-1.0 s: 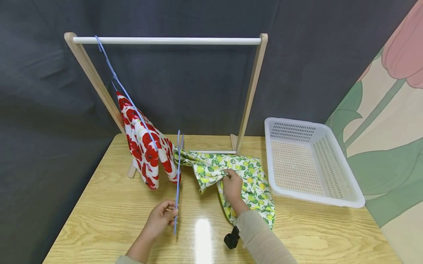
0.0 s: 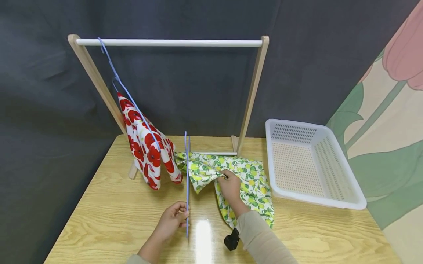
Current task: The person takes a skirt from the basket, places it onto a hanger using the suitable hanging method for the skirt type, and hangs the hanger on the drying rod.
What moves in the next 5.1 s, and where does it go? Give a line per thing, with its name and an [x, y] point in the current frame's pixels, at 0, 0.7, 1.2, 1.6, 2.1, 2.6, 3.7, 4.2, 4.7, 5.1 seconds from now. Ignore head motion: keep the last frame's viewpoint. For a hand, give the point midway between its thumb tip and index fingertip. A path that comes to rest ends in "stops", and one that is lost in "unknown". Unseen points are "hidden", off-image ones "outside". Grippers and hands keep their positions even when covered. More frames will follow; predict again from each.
blue wire hanger: [188, 180] [188, 180] [195, 184] [199, 184] [201, 185] [204, 186] [207, 188] stops
lemon-print skirt: [241, 183] [237, 185] [234, 187] [231, 190] [230, 192] [228, 196] [221, 206] stops
left hand: [194, 211] [196, 209] [203, 213] [205, 213] [206, 215] [206, 218] [206, 225] [202, 219] [183, 200] [177, 189]
right hand: [223, 174] [219, 183] [215, 187] [211, 193] [209, 197] [208, 198] [213, 174] stops

